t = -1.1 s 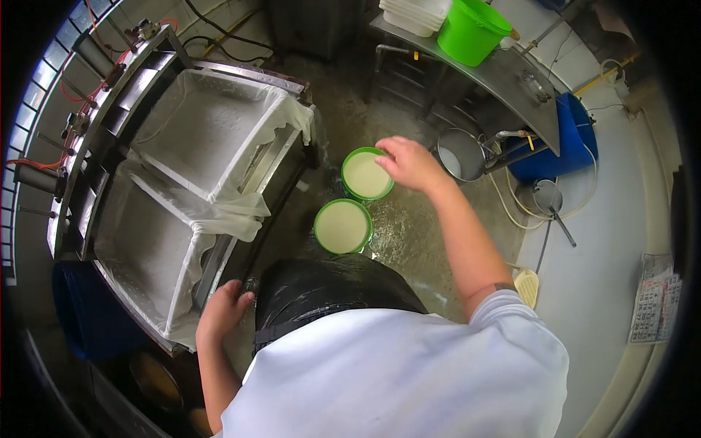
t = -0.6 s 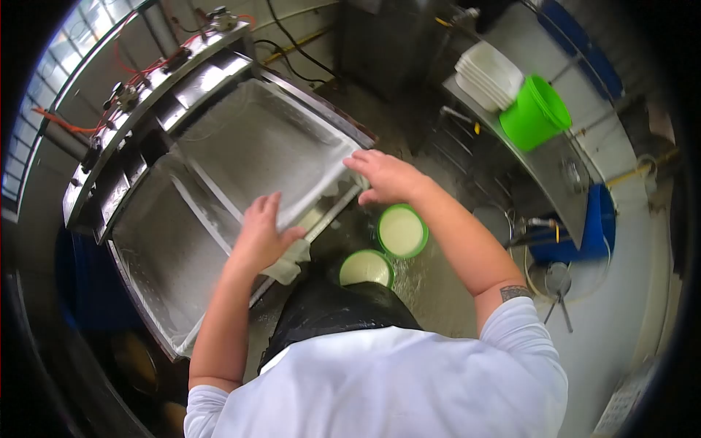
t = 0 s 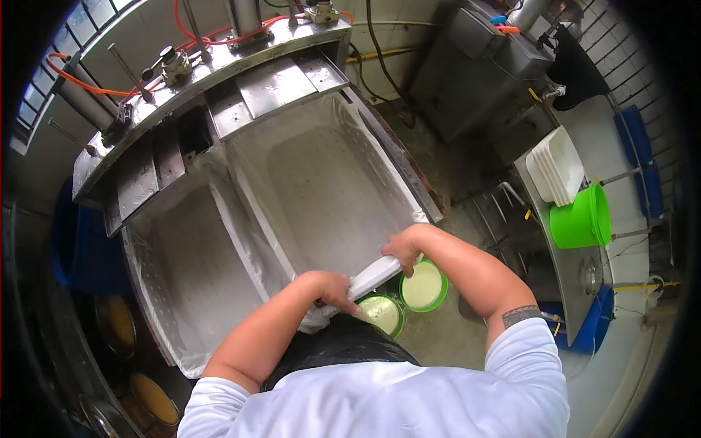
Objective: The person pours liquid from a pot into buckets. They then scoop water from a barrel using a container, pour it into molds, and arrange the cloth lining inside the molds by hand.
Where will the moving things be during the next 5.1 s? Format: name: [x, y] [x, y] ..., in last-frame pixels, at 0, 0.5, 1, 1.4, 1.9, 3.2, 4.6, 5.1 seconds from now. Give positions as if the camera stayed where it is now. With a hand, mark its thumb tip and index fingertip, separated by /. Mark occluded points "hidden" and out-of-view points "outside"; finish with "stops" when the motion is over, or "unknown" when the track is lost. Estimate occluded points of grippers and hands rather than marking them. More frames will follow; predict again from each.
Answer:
white cloth mold liner: [320, 197] [320, 202] [320, 214] [322, 208] [321, 192] [319, 208] [319, 194] [324, 201]
left hand: [359, 314]/[345, 290] [329, 197]/[296, 184] [286, 158]/[262, 142] [299, 175]/[282, 170] [372, 306]/[345, 285] [277, 126]/[267, 139] [366, 300]/[350, 277] [348, 327]/[332, 294]
right hand: [413, 275]/[390, 255] [348, 195]/[346, 174] [323, 144]/[318, 135] [328, 157]/[330, 143] [417, 273]/[385, 258] [327, 134]/[321, 124] [413, 262]/[387, 251] [419, 250]/[414, 210]

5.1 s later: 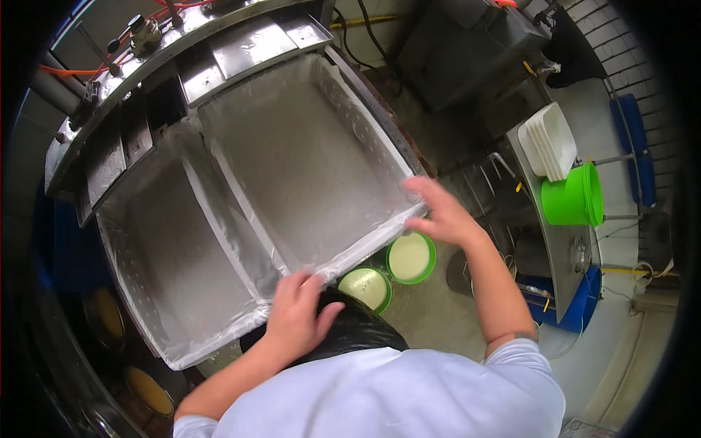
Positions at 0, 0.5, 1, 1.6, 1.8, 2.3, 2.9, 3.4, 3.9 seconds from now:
white cloth mold liner: [305, 164] [323, 206] [340, 297] [293, 298] [322, 270] [379, 266] [536, 410] hidden hidden
left hand: [337, 309]/[317, 272] [324, 294]/[307, 280] [299, 327]/[293, 317] [300, 348]/[298, 335] [280, 342]/[280, 340] [286, 340]/[284, 341] [497, 414]/[495, 410] [557, 365]/[556, 359] [575, 332]/[573, 329]
right hand: [413, 220]/[406, 175] [415, 225]/[416, 222] [408, 301]/[408, 287] [387, 380]/[394, 368] [371, 396]/[378, 383] [417, 424]/[418, 417] [494, 425]/[495, 420] [534, 385]/[533, 382] [566, 344]/[565, 343]

